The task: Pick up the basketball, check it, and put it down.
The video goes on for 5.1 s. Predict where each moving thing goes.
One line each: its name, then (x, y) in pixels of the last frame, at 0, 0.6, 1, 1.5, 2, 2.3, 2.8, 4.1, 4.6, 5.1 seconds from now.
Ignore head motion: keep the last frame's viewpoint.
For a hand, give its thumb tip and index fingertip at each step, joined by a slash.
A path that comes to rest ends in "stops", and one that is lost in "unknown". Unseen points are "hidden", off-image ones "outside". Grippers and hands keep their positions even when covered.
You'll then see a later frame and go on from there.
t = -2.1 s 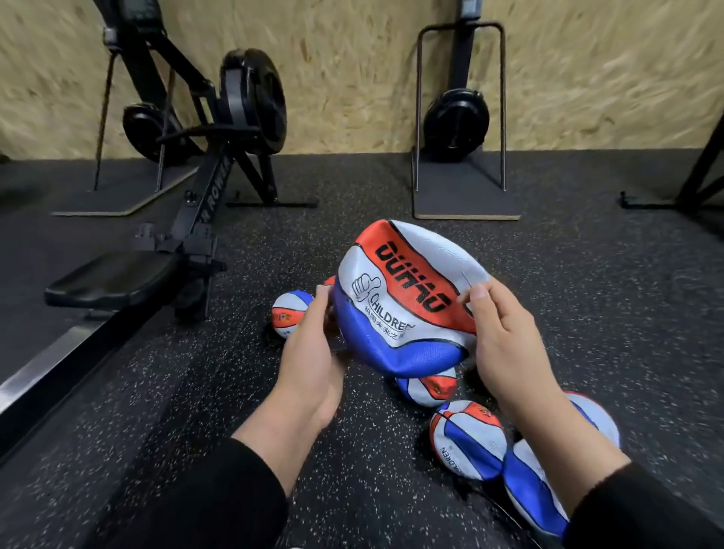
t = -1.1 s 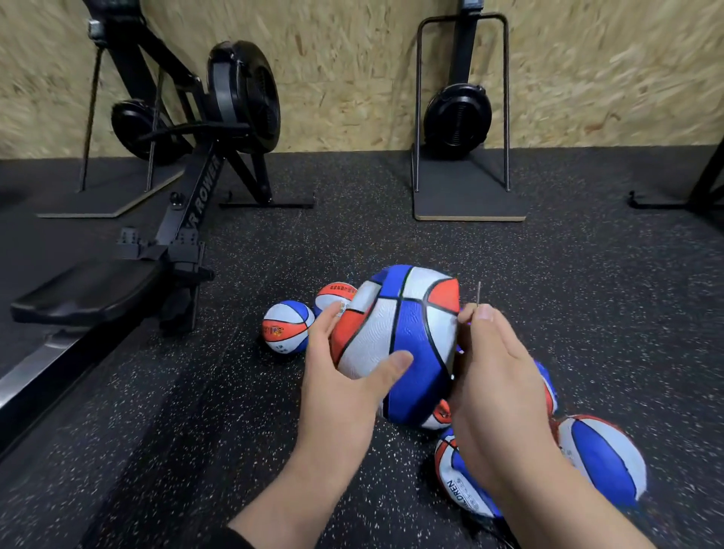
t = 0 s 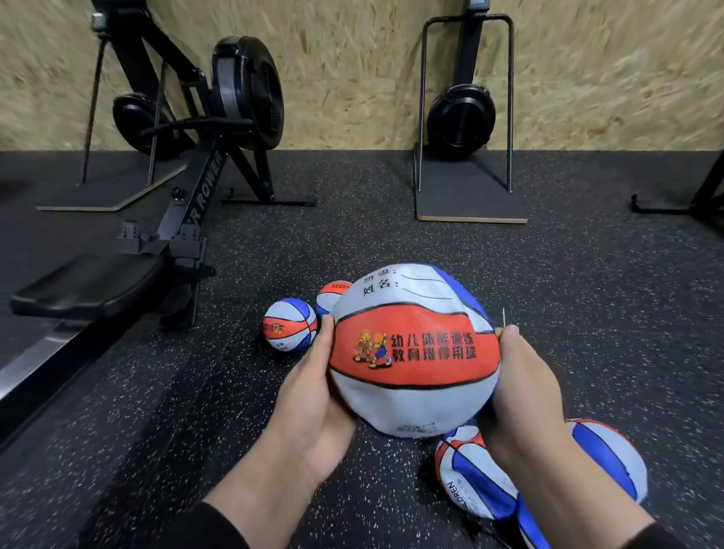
red, white and blue basketball: (414, 350) (403, 345) (375, 343) (357, 336) (356, 342) (342, 340) (341, 349) (340, 346) (331, 337) (329, 344)
metal inflation needle: (503, 318) (495, 314) (458, 296) (397, 352) (395, 359) (397, 368) (394, 375) (389, 361) (389, 351) (391, 353)
left hand: (334, 316)/(366, 318) (334, 311)/(354, 309) (323, 319)/(338, 316) (307, 315)/(316, 318) (307, 319)/(317, 320) (311, 314)/(304, 312) (315, 324)/(296, 320) (309, 327)/(305, 320) (303, 318)/(302, 312) (300, 323)/(297, 316)
right hand: (501, 326)/(485, 344) (491, 331)/(475, 344) (463, 311)/(457, 314) (417, 356)/(426, 381) (406, 357)/(434, 392) (406, 356)/(436, 391) (400, 363)/(421, 399) (396, 367)/(399, 375) (399, 355)/(393, 357) (402, 356)/(398, 357)

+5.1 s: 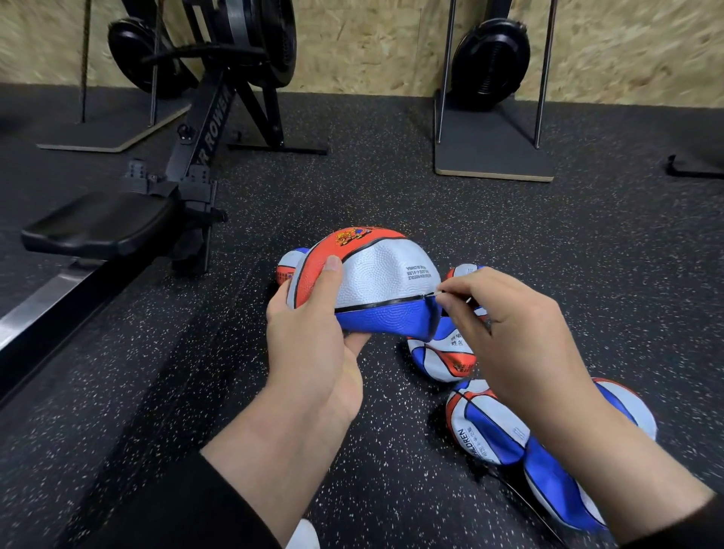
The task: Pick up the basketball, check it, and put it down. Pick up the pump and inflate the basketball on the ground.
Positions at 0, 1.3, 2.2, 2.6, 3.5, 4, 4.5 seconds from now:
red, white and blue basketball: (365, 283) (376, 283) (455, 472) (436, 511) (442, 512) (469, 537) (480, 547)
black air pump with hose: (539, 517) (539, 517) (539, 517) (539, 517) (541, 477) (582, 492) (577, 493)
left hand: (336, 258)/(330, 253) (337, 261)/(343, 260) (449, 443)/(453, 393) (435, 488)/(446, 446) (446, 493)/(451, 455) (477, 512)/(477, 474) (493, 520)/(482, 494)
right hand: (445, 298)/(441, 299) (415, 345)/(431, 275) (506, 452)/(501, 402) (546, 475)/(546, 476) (493, 478)/(493, 494) (510, 484)/(512, 488) (509, 490)/(510, 480)

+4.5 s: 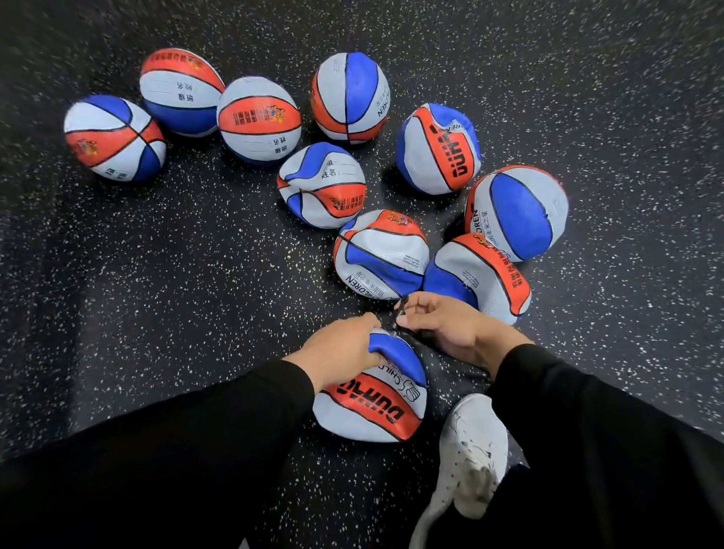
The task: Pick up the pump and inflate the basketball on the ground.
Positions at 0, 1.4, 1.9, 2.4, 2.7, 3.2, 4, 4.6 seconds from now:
red, white and blue basketball: (372, 387) (362, 381) (362, 375) (368, 371) (372, 365) (383, 359) (384, 355) (380, 352)
black air pump with hose: (416, 326) (405, 330) (412, 332) (413, 324) (526, 391) (534, 400) (529, 396) (544, 380)
left hand: (383, 359)/(374, 337) (376, 345)/(367, 328) (377, 344)/(377, 320) (384, 338)/(375, 320) (379, 336)/(367, 313) (368, 349)/(349, 304) (368, 349)/(350, 302) (363, 344)/(350, 293)
right hand: (397, 326)/(399, 314) (407, 292)/(395, 323) (410, 318)/(411, 335) (409, 307)/(419, 327) (420, 262)/(445, 277) (512, 412)/(520, 366) (532, 336)/(534, 356) (547, 309)/(576, 341)

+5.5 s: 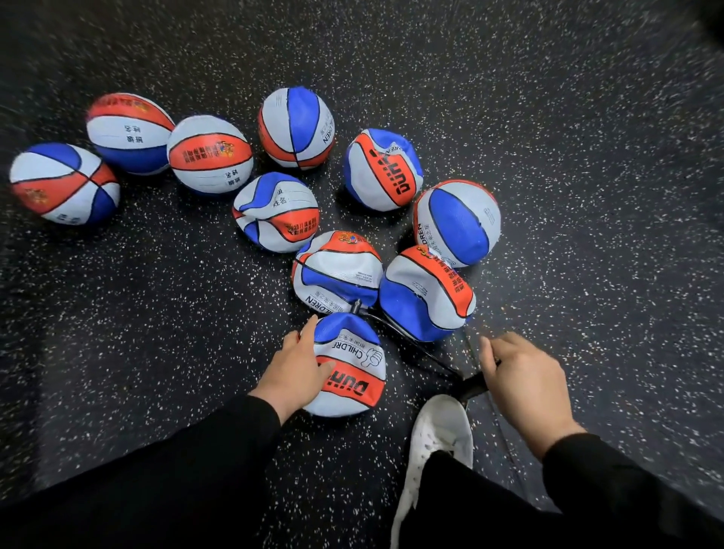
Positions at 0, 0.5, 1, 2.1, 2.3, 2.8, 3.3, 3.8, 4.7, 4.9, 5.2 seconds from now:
black air pump with hose: (474, 385) (470, 373) (458, 378) (460, 385) (450, 377) (457, 383) (472, 375) (447, 377) (472, 375) (471, 377) (455, 377)
left hand: (330, 360)/(313, 313) (332, 359)/(312, 312) (331, 357)/(313, 310) (331, 359)/(312, 310) (331, 358)/(314, 311) (332, 359)/(312, 311) (333, 356)/(316, 309) (335, 356)/(315, 307) (339, 354)/(311, 309) (343, 351)/(312, 308) (340, 357)/(313, 309)
right hand: (482, 340)/(497, 371) (470, 312)/(490, 342) (452, 354)/(471, 377) (454, 339)/(470, 366) (450, 364)/(470, 386) (455, 338)/(471, 363) (467, 311)/(493, 343) (443, 368)/(464, 392) (470, 320)/(491, 353) (477, 320)/(490, 350) (455, 359)/(474, 385)

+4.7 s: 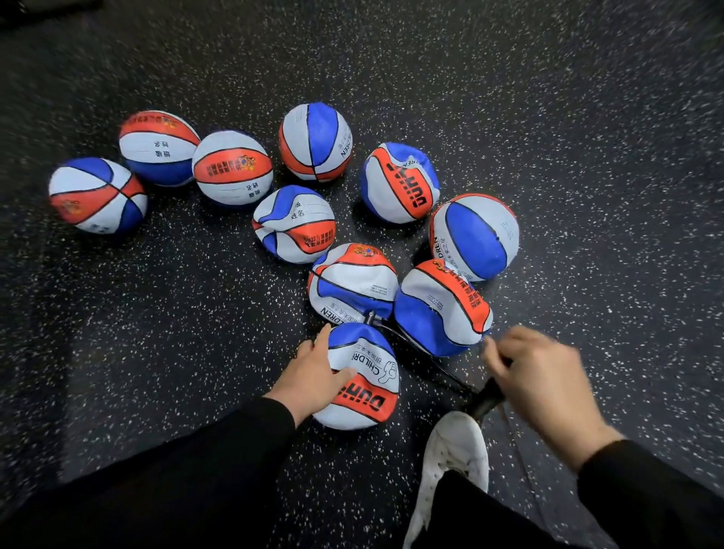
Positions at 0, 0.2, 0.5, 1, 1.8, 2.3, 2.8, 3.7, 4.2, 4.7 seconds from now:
black air pump with hose: (489, 395) (488, 397) (471, 395) (453, 393) (459, 395) (481, 404) (493, 389) (475, 397) (494, 392) (473, 400)
left hand: (353, 367)/(326, 320) (357, 364)/(327, 320) (354, 370)/(328, 320) (353, 368)/(327, 321) (345, 340)/(328, 322) (346, 332)/(328, 318) stops
right hand: (487, 338)/(508, 372) (494, 338)/(508, 369) (471, 376)/(491, 404) (459, 372)/(477, 399) (456, 383)/(477, 407) (485, 353)/(498, 389) (496, 326)/(515, 357) (473, 360)/(489, 392) (505, 316)/(525, 356) (474, 379)/(494, 408)

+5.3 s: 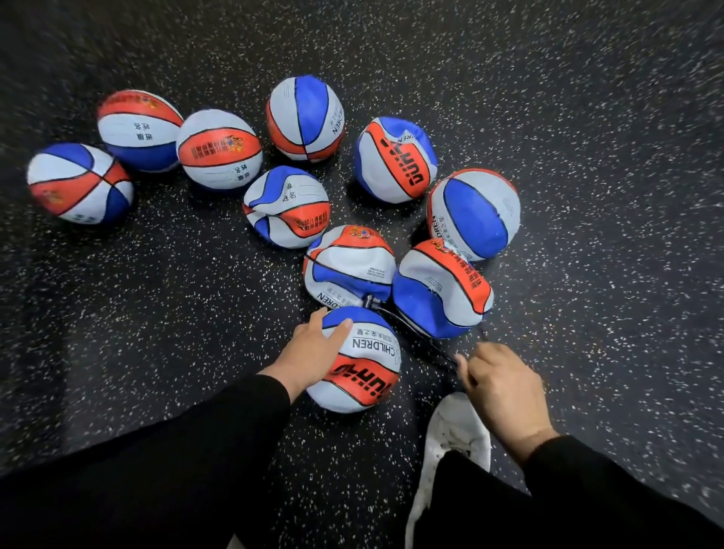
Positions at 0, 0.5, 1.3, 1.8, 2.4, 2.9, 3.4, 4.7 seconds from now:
red, white and blue basketball: (353, 360) (352, 359) (351, 360) (352, 361) (348, 365) (349, 379) (347, 383) (342, 359)
black air pump with hose: (459, 369) (483, 387) (450, 370) (494, 379) (494, 377) (484, 385) (465, 371) (487, 382)
left hand: (347, 318)/(325, 306) (346, 317)/(325, 305) (347, 320)/(324, 307) (348, 320)/(324, 307) (349, 329)/(334, 306) (367, 376)/(331, 316) (366, 378)/(322, 326) (379, 378)/(343, 303)
right hand: (458, 356)/(478, 385) (493, 333)/(505, 368) (453, 354)/(473, 382) (505, 310)/(512, 339) (502, 302)/(520, 336) (486, 338)/(504, 368) (460, 354)/(482, 378) (486, 319)/(505, 347)

